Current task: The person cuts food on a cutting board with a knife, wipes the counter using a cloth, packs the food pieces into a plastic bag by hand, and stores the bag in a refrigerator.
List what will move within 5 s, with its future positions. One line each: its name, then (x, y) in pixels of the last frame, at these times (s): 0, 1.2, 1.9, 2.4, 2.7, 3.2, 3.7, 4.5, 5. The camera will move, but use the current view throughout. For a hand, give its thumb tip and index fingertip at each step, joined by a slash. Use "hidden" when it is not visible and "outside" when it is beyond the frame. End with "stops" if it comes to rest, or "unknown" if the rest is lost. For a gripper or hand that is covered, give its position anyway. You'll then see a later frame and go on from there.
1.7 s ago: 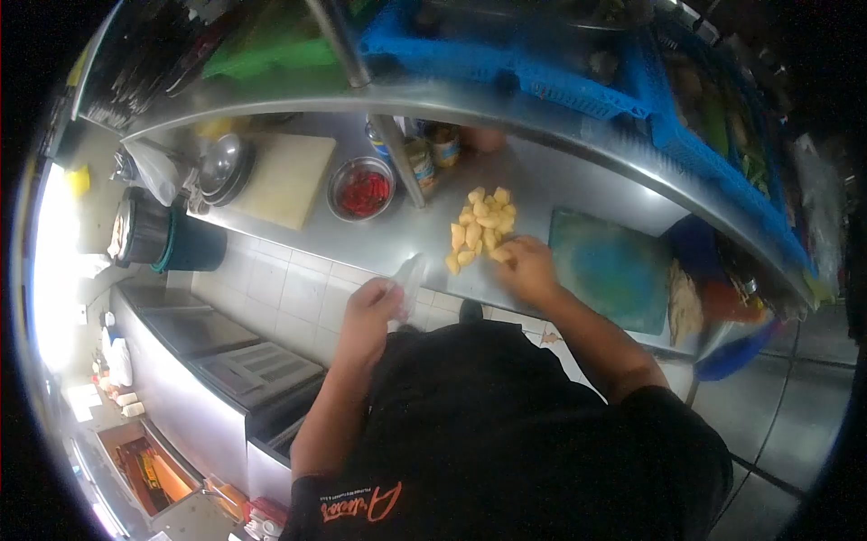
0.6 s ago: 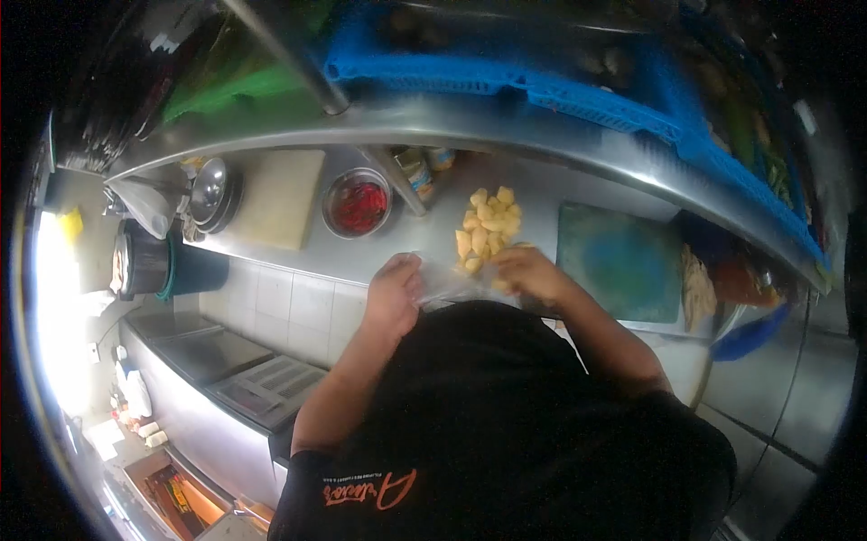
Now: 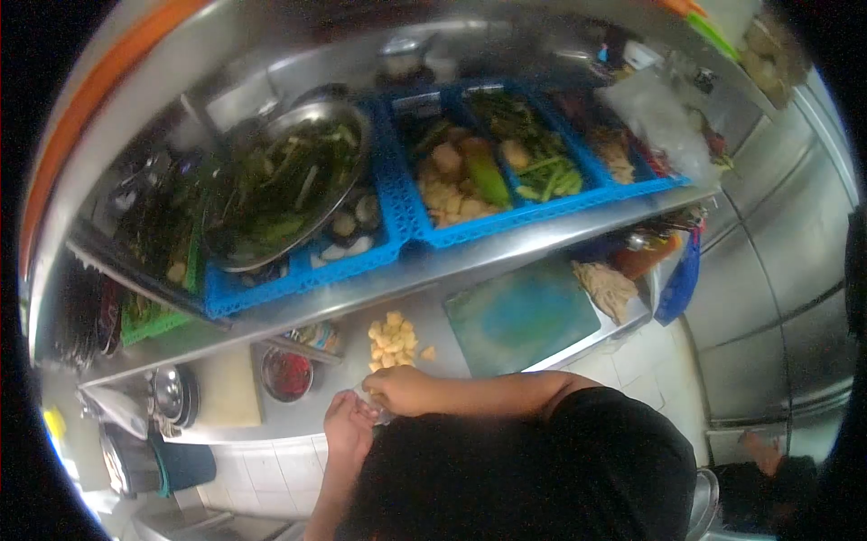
clear plastic bag: (373, 406) (329, 384) (367, 376) (371, 379) (370, 378) (358, 377) (355, 389) (347, 398) (348, 402)
yellow food pieces: (394, 341) (390, 339) (406, 329) (381, 376) (388, 366) (363, 373) (360, 385) (351, 394) (350, 397)
left hand: (347, 393)/(353, 394) (308, 389)/(311, 392) (344, 360)/(349, 360) (346, 371)/(346, 368) (378, 379)/(372, 376) (327, 386)/(332, 386) (323, 389)/(328, 388) (316, 405)/(315, 403) (318, 407)/(320, 404)
right hand: (375, 399)/(370, 391) (385, 393)/(371, 366) (402, 333)/(390, 318) (367, 373)/(356, 368) (368, 359)/(361, 361) (372, 308)/(377, 293) (399, 306)/(394, 298) (361, 344)/(349, 326) (367, 348)/(361, 338)

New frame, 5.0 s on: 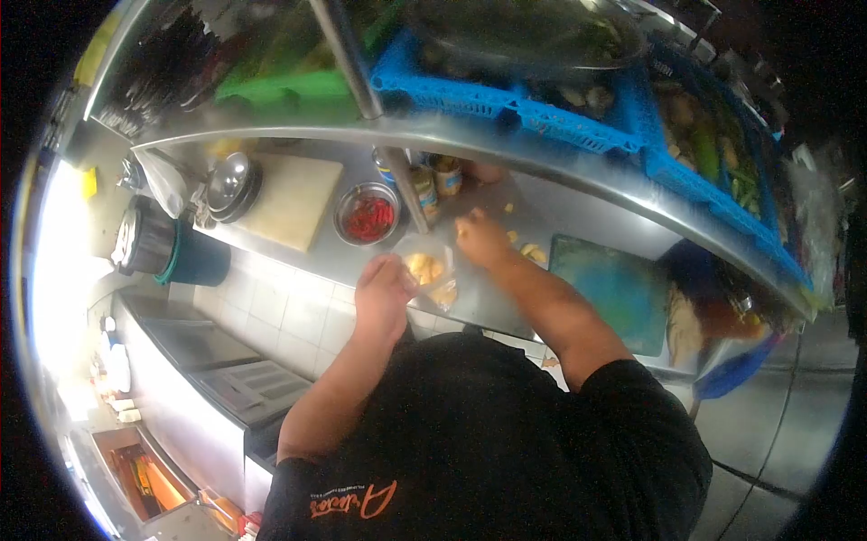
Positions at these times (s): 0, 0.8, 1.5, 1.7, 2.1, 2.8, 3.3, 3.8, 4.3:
clear plastic bag: (428, 272) (481, 275) (454, 274) (451, 270) (452, 267) (479, 270) (462, 256) (471, 249) (459, 275)
yellow food pieces: (425, 269) (480, 266) (455, 269) (452, 265) (453, 264) (486, 264) (456, 256) (463, 251) hidden
left hand: (394, 260)/(397, 259) (475, 274)/(478, 271) (418, 248)/(422, 250) (417, 241)/(419, 242) (425, 242)/(427, 245) (469, 257)/(473, 260) (421, 248)/(427, 250) (434, 240)/(438, 243) (455, 246)/(456, 243)
right hand: (462, 235)/(461, 222) (479, 245)/(470, 249) (493, 271)/(495, 242) (493, 253)/(491, 240) (535, 216)/(533, 212) (482, 238)/(472, 242) (516, 240)/(516, 237) (518, 210)/(516, 205) (468, 286)/(475, 260)

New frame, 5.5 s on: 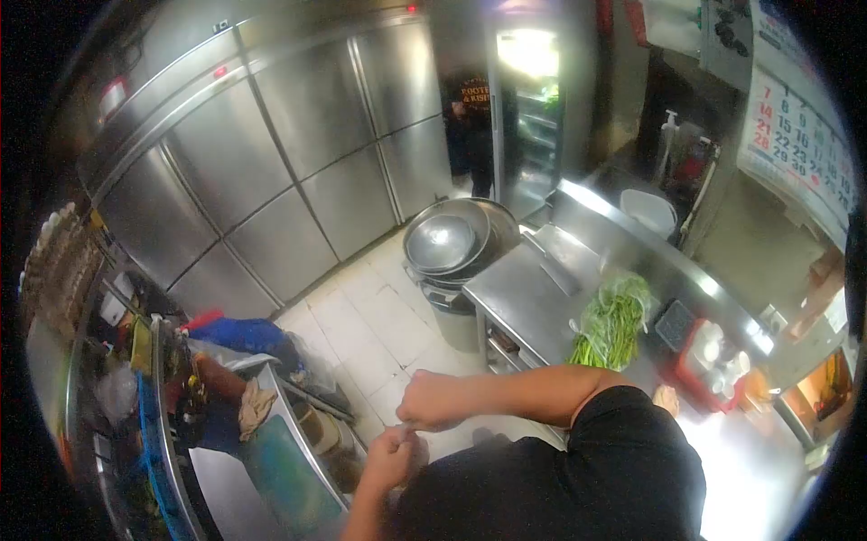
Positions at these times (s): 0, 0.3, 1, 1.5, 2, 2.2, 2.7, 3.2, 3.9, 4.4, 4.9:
clear plastic bag: (410, 441) (432, 367) hidden hidden hidden (526, 280) hidden hidden (511, 175) (390, 255) (380, 172)
yellow food pieces: hidden hidden hidden hidden hidden hidden hidden hidden (507, 175) (388, 254) (380, 172)
left hand: (410, 443)/(416, 437) (431, 368)/(433, 370) (497, 291)/(503, 287) (484, 269)/(490, 270) (528, 252)/(530, 255) (530, 249)/(534, 255) (537, 272)/(539, 264) (538, 273)/(537, 266) (424, 303)/(421, 292) (343, 316)/(342, 316) (326, 287)/(323, 289)
right hand: (417, 433)/(416, 425) (432, 327)/(426, 311) (503, 287)/(501, 291) (512, 278)/(510, 277) (530, 287)/(533, 288) (535, 280)/(538, 282) (531, 283)/(533, 285) (532, 283)/(541, 275) (550, 161)/(533, 154) (402, 241)/(384, 246) (394, 158)/(382, 163)

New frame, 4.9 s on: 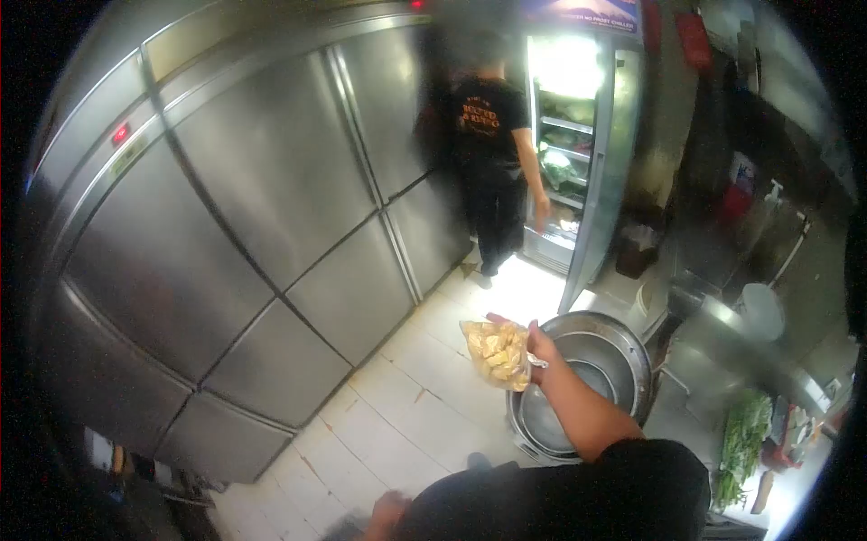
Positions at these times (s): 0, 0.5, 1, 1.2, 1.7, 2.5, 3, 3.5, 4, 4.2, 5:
clear plastic bag: (497, 352) (419, 347) (475, 305) (493, 310) (534, 270) (554, 201) (564, 169) (581, 135) (584, 154) (602, 157) (602, 157)
yellow food pieces: (497, 352) (418, 347) (474, 304) (492, 311) (533, 271) (554, 201) (564, 169) (581, 135) (584, 154) (602, 157) (602, 157)
glass refrigerator door: (606, 176) (606, 176) (606, 176) (606, 176) (572, 132) (712, 208) stops
left hand: (410, 497)/(399, 490) (371, 408)/(364, 411) (386, 277)/(381, 276) (480, 205)/(477, 190) (547, 122)/(540, 120) (466, 225)/(464, 226) unknown
right hand: (525, 323)/(491, 327) (422, 327)/(410, 334) (480, 281)/(468, 279) (502, 289)/(492, 288) (542, 251)/(532, 256) (558, 181)/(553, 185) (573, 151)/(566, 151) (588, 122)/(579, 122) (587, 140)/(580, 141) (590, 151)/(594, 157) (548, 187)/(552, 185)

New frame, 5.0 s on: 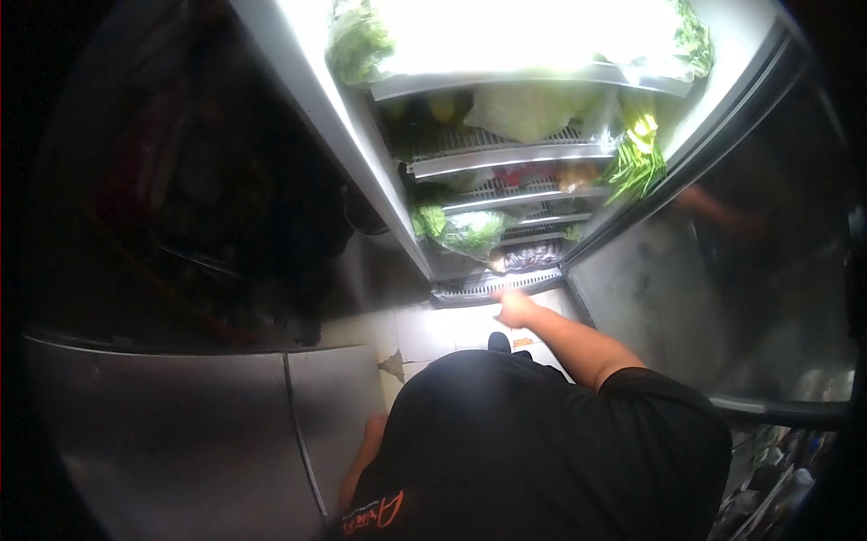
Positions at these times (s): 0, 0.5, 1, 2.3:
glass refrigerator door: (725, 257) (725, 257) (725, 257) (647, 241)
left hand: (392, 415)/(386, 416) (391, 410)/(384, 411) (427, 368)/(413, 366) (525, 440)/(532, 405)
right hand: (499, 310)/(497, 288) (549, 319)/(555, 316) (612, 398)/(611, 403) (537, 512)/(542, 509)

